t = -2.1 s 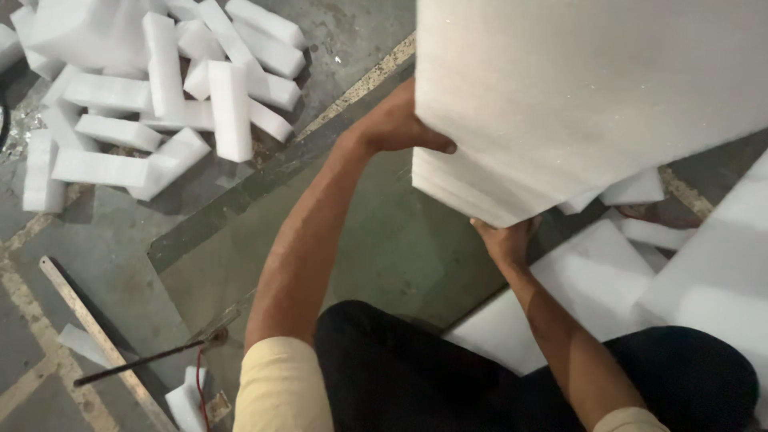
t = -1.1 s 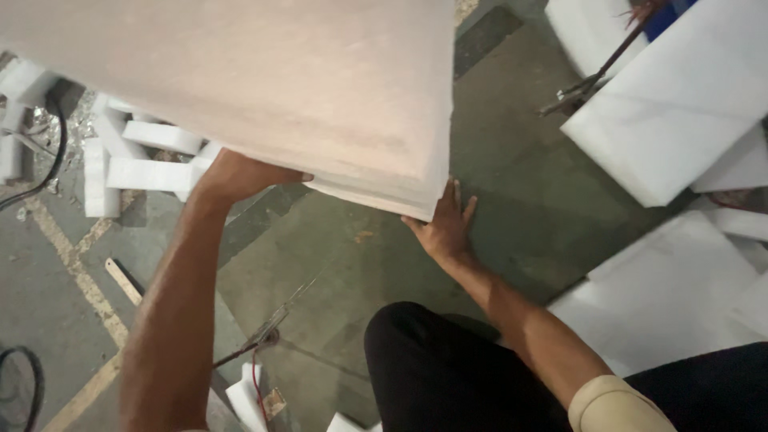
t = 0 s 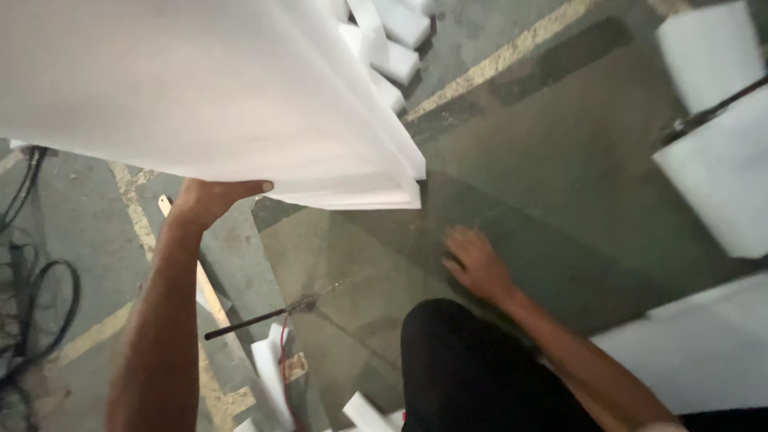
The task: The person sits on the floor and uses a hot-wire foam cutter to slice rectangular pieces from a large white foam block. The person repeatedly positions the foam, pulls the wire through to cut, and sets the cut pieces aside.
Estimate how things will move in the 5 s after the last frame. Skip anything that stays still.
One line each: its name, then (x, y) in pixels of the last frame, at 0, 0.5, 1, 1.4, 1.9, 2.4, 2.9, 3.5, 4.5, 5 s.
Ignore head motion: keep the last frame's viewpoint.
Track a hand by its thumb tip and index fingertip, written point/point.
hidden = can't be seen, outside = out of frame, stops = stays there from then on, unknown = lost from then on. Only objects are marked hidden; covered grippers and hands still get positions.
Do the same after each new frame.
large white foam block (two stacked slabs): (216, 96) (171, 108) (53, 151) (38, 149) (608, 90) (705, 62) (738, 106) outside (739, 82) (580, 65)
pair of small white foam pieces: hidden (363, 186) (350, 172) hidden hidden hidden hidden hidden hidden hidden
left hand: (269, 185)/(256, 153) (246, 186)/(223, 153) (143, 215)/(116, 193) (159, 225)/(125, 193) (522, 264)/(490, 198) (525, 277)/(507, 226) (591, 284)/(522, 148) (676, 201)/(707, 60) (587, 139)/(613, 48) (493, 128)/(497, 72)
right hand: (444, 263)/(451, 239) (389, 199)/(384, 110) (392, 184)/(364, 106) (352, 65)/outside (595, 263)/(630, 204) (578, 284)/(593, 250) (572, 277)/(592, 245) (618, 261)/(643, 240) (573, 229)/(625, 206) (525, 212)/(564, 187)

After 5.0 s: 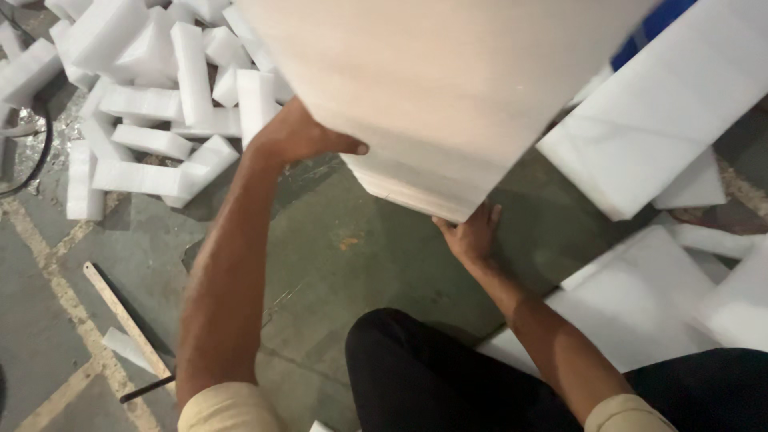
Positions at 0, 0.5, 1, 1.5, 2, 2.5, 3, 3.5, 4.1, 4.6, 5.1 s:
large white foam block (two stacked slabs): (444, 84) (288, 91) (214, 103) (160, 125) (95, 138) outside outside (101, 210) (577, 122) (566, 134) (696, 127)
pair of small white foam pieces: hidden hidden hidden hidden hidden (276, 201) (227, 173) hidden hidden hidden hidden
left hand: (362, 155)/(360, 102) (287, 180)/(282, 138) (236, 199)/(230, 165) (189, 220)/(177, 185) (139, 222)/(125, 192) (103, 256)/(84, 221) outside (211, 328)/(181, 287) (447, 307)/(414, 232) (470, 301)/(419, 211) (550, 224)/(551, 95)
right hand: (435, 219)/(465, 191) (393, 229)/(423, 191) (364, 231)/(392, 195) (341, 241)/(367, 198) (410, 289)/(419, 286) (298, 211)/(274, 140) (272, 168)/(215, 100) (363, 288)/(351, 181) (506, 276)/(513, 240) (502, 282)/(510, 253) (547, 258)/(560, 231)

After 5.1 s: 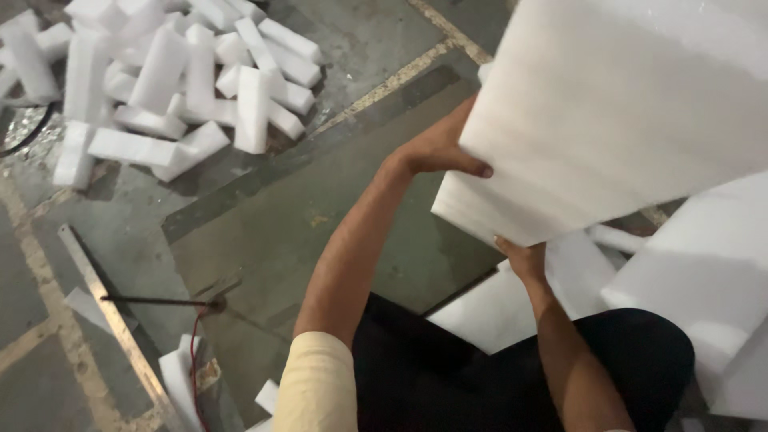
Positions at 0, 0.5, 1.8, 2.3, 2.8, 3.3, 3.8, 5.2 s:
large white foam block (two stacked slabs): (600, 120) (578, 119) (316, 85) (237, 95) (189, 104) (144, 102) (92, 102) (525, 174)
left hand: (489, 176)/(495, 80) (467, 158)/(481, 78) (302, 152)/(298, 117) (242, 171)/(239, 131) (209, 177)/(201, 142) (179, 174)/(175, 146) (143, 188)/(134, 164) (438, 250)/(427, 183)
right hand: (498, 236)/(509, 214) (475, 232)/(491, 214) (379, 215)/(409, 184) (345, 216)/(370, 185) (331, 220)/(357, 190) (371, 215)/(373, 190) (309, 200)/(299, 138) (487, 259)/(498, 226)

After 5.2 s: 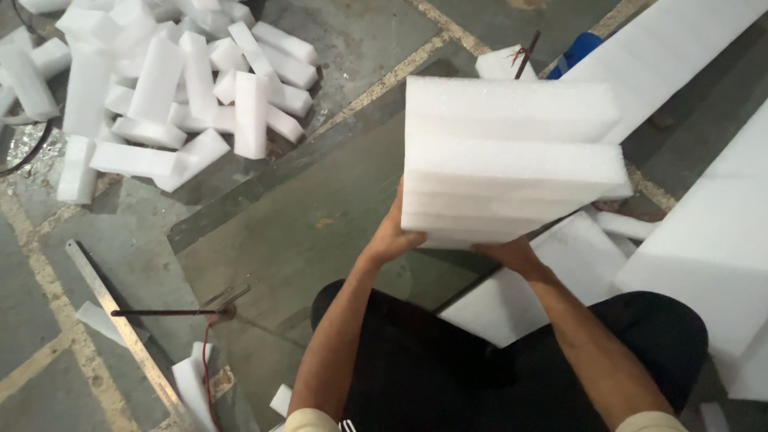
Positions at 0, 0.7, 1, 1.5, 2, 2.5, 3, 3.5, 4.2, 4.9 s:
large white foam block (two stacked slabs): (504, 162) (503, 155) (502, 159) (538, 138) (575, 133) (541, 116) (443, 102) (329, 122) (240, 144) (203, 128)
left hand: (421, 240)/(407, 174) (446, 199)/(402, 91) (439, 209)/(414, 98) (457, 184)/(444, 81) (474, 171)/(488, 86) (444, 150)/(449, 68) (371, 146)/(375, 105) (300, 167)/(299, 135) (242, 190)/(243, 166) (213, 195)/(205, 171)
right hand: (473, 250)/(483, 217) (470, 243)/(476, 216) (468, 244)/(474, 216) (485, 228)/(496, 207) (498, 221)/(511, 201) (466, 221)/(485, 204) (424, 213)/(441, 190) (377, 215)/(398, 188) (344, 219)/(367, 188) (354, 236)/(363, 211)

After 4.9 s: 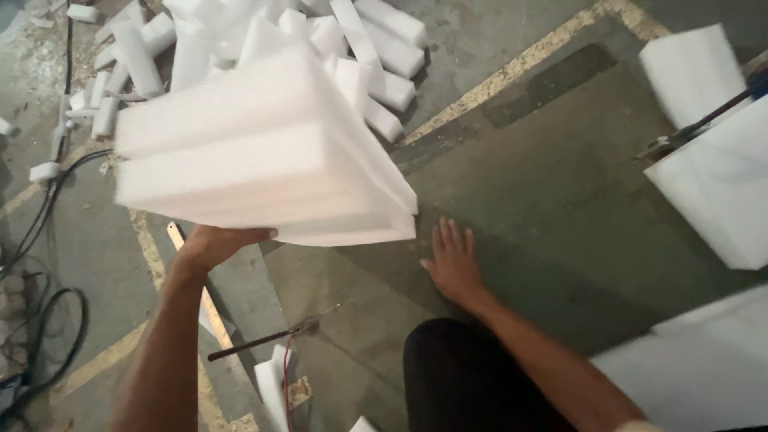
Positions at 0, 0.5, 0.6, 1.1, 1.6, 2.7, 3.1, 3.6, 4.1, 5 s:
large white foam block (two stacked slabs): (258, 156) (199, 176) (188, 187) (39, 293) (194, 280) (582, 302) (590, 293) (752, 268) (706, 222) (553, 165)
pair of small white foam pieces: hidden (362, 224) (350, 227) (343, 229) hidden hidden hidden hidden hidden hidden
left hand: (270, 236)/(261, 204) (232, 252)/(214, 222) (229, 261)/(212, 233) (127, 325)/(111, 306) (252, 365)/(236, 334) (550, 383)/(508, 289) (588, 365)/(665, 273) (682, 279)/outside (651, 234)/outside (532, 190)/(626, 113)
right hand: (424, 265)/(436, 236) (387, 240)/(372, 151) (372, 240)/(351, 153) (375, 232)/(343, 158) (423, 348)/(401, 202) (582, 335)/(586, 294) (576, 324)/(588, 285) (654, 306)/(678, 281) (609, 274)/(631, 255) (524, 240)/(546, 218)

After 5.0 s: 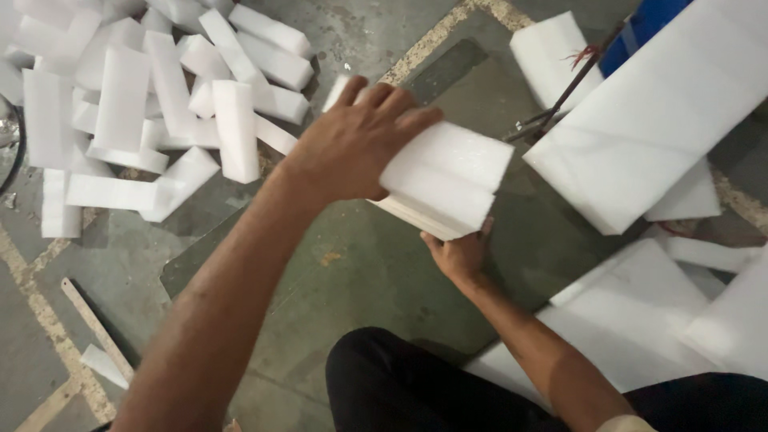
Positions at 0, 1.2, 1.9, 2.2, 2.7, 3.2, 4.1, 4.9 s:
large white foam block (two stacked slabs): (422, 162) (262, 221) (163, 239) (154, 261) outside (243, 424) (531, 260) (549, 229)
pair of small white foam pieces: hidden hidden hidden (246, 229) (209, 253) hidden hidden hidden
left hand: (380, 191)/(438, 109) (224, 256)/(241, 162) (124, 300)/(44, 227) (126, 327)/(34, 279) outside outside (508, 284)/(569, 235) (520, 244)/(595, 200)
right hand: (426, 235)/(442, 211) (328, 257)/(356, 215) (302, 259)/(284, 196) (263, 246)/(227, 182) (241, 244)/(160, 187) outside/(336, 382) (524, 299)/(533, 274) (529, 278)/(548, 251)

